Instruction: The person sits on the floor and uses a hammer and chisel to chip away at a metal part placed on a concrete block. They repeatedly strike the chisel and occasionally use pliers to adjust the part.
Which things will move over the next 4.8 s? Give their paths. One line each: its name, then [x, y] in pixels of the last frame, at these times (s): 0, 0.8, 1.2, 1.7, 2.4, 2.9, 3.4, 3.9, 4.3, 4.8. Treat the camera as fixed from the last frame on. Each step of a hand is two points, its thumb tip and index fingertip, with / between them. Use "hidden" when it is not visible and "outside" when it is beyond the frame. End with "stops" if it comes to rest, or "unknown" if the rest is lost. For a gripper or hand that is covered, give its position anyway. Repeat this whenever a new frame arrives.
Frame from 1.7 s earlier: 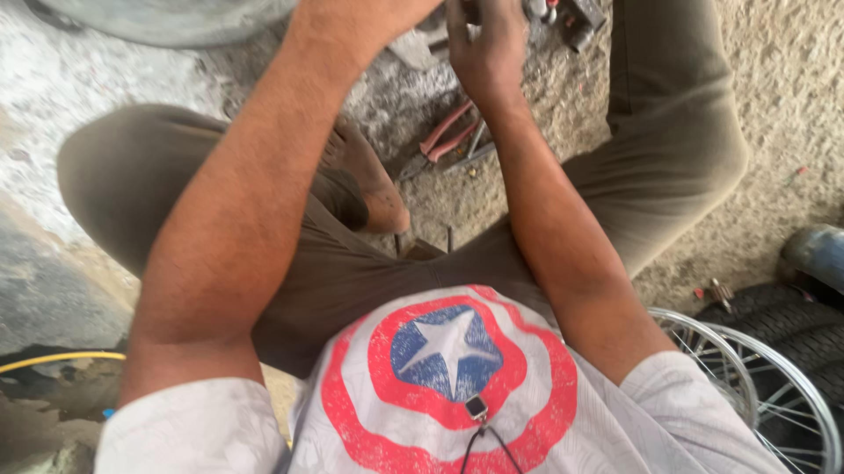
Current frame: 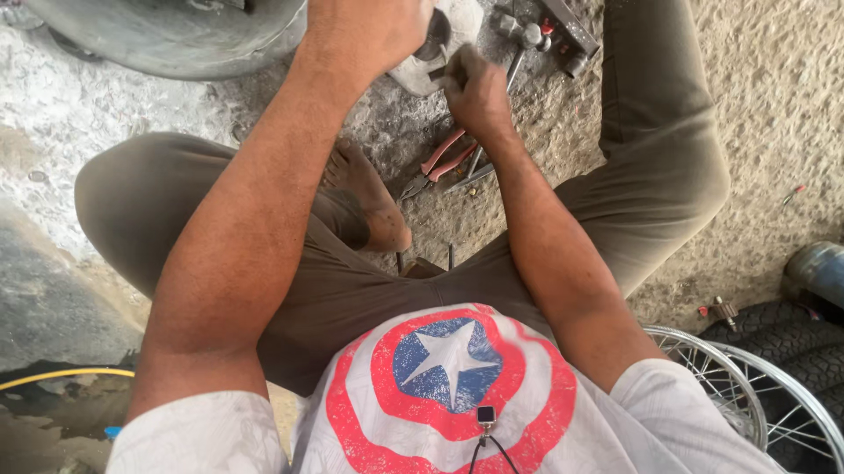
steel ball-peen hammer: [512, 71] [512, 71] [512, 71] [512, 71] [549, 35] [517, 45] [545, 47] [544, 44] [511, 47] [494, 69]
small thin metal chisel pin: hidden [439, 57] [432, 48] [432, 34] [460, 21] [461, 22] [461, 22] [460, 22] [459, 22] [452, 23]
right hand: [452, 67]/[447, 66] [440, 59]/[444, 59] [445, 52]/[447, 47] [494, 70]/[518, 64] [527, 59]/[533, 66] [493, 62]/[494, 86] [506, 31]/[504, 71] [498, 38]/[498, 77] [483, 53]/[481, 80] [466, 86]/[473, 107]

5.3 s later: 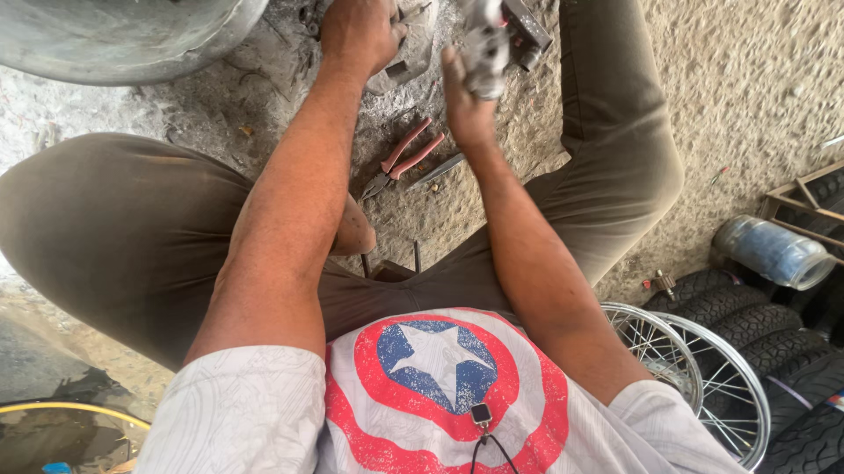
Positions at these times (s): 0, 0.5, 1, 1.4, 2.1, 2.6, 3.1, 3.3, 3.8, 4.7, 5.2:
steel ball-peen hammer: [480, 63] [489, 62] [474, 62] [502, 47] [452, 48] [460, 43] [472, 42] [479, 59] [458, 59] [463, 59] [445, 58]
left hand: [405, 28]/[393, 27] [403, 24]/[388, 14] [409, 27]/[387, 12] [399, 24]/[383, 4] [385, 18]/[386, 10] [405, 25]/[386, 15] [409, 22]/[394, 12] [406, 22]/[390, 12] [396, 9]/[392, 9] [391, 6]/[389, 6] [400, 21]/[387, 15]
right hand: [446, 40]/[447, 71] [449, 34]/[446, 59] [440, 45]/[439, 81] [458, 27]/[453, 67] [436, 69]/[435, 87] [437, 58]/[433, 80] [446, 40]/[440, 70] [436, 43]/[438, 81] [437, 46]/[434, 77] [431, 39]/[431, 69] [425, 70]/[422, 91]

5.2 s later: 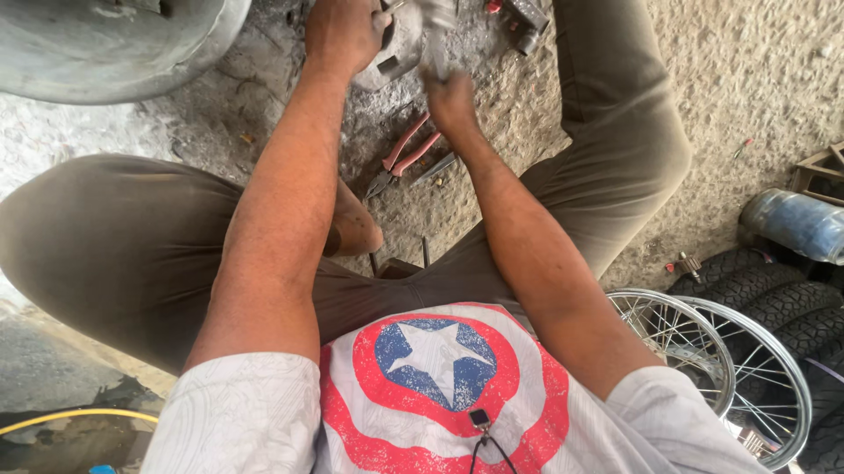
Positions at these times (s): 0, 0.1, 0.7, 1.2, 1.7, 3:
steel ball-peen hammer: [439, 50] [437, 47] [464, 24] [469, 26] [467, 34] [453, 49]
right hand: [420, 64]/[418, 86] [419, 57]/[421, 87] [437, 20]/[434, 54] [440, 18]/[440, 56] [435, 22]/[436, 62] [425, 57]/[432, 79]

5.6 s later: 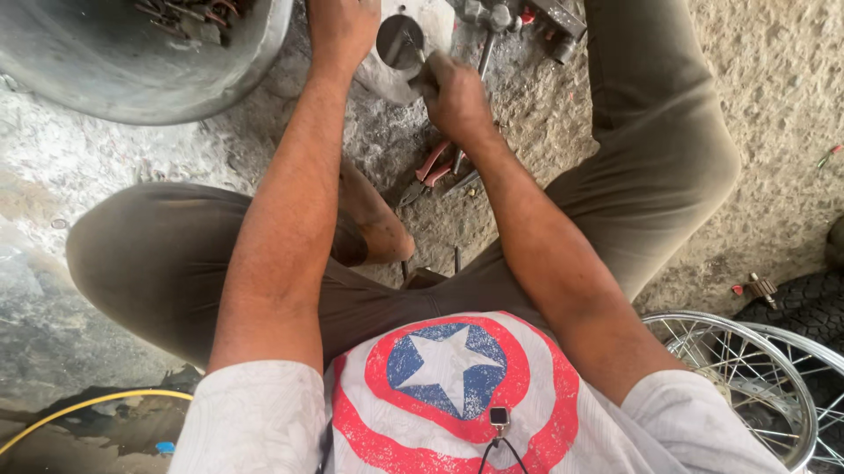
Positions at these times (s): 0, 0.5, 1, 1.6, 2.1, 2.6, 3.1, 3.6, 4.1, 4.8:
steel ball-peen hammer: [487, 55] [487, 55] [487, 55] [487, 55] [487, 55] [487, 55] [487, 55] [483, 51] [460, 41] [486, 24]
small thin metal chisel pin: [421, 55] [419, 61] [430, 6] [432, 12] [435, 15] [433, 17] [428, 26] [429, 20] [428, 15] [428, 9]
right hand: [422, 56]/[421, 64] [423, 64]/[424, 64] [441, 36]/[443, 33] [437, 29]/[437, 51] [439, 28]/[442, 44] [439, 30]/[444, 46] [472, 59]/[488, 61] [468, 73]/[471, 76] [456, 54]/[464, 76] [489, 38]/[481, 59]

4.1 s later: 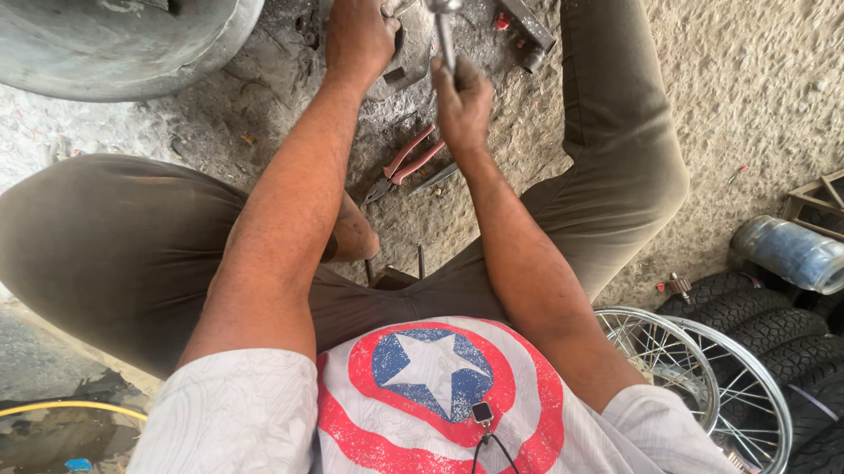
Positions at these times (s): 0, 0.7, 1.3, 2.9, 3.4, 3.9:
steel ball-peen hammer: [447, 42] [477, 29] [466, 39] [475, 161] stops
left hand: [395, 18]/outside [394, 16]/outside [400, 20]/[387, 0] outside unknown
right hand: [433, 52]/[439, 75] [468, 40]/[457, 59] [456, 38]/[445, 59] [437, 8]/[454, 16] [474, 19]/[486, 33] [399, 43]/[403, 43]

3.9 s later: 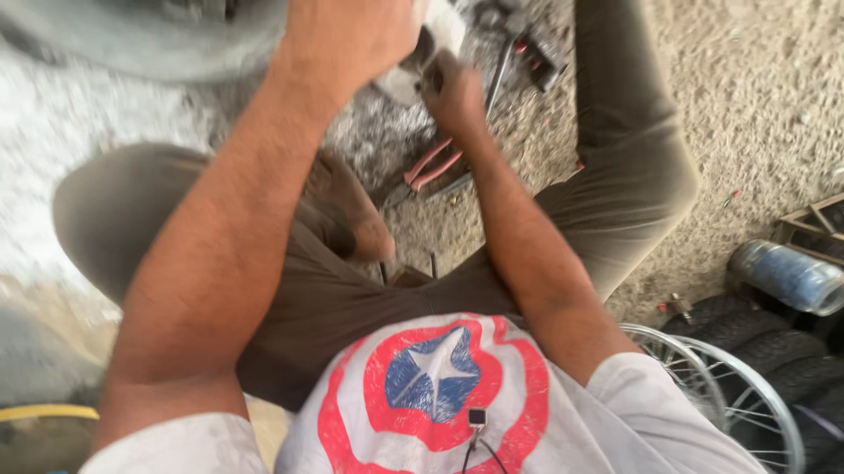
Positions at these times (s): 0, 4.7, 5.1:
right hand: [427, 58]/[431, 58] [436, 74]/[445, 77] [438, 76]/[440, 79]

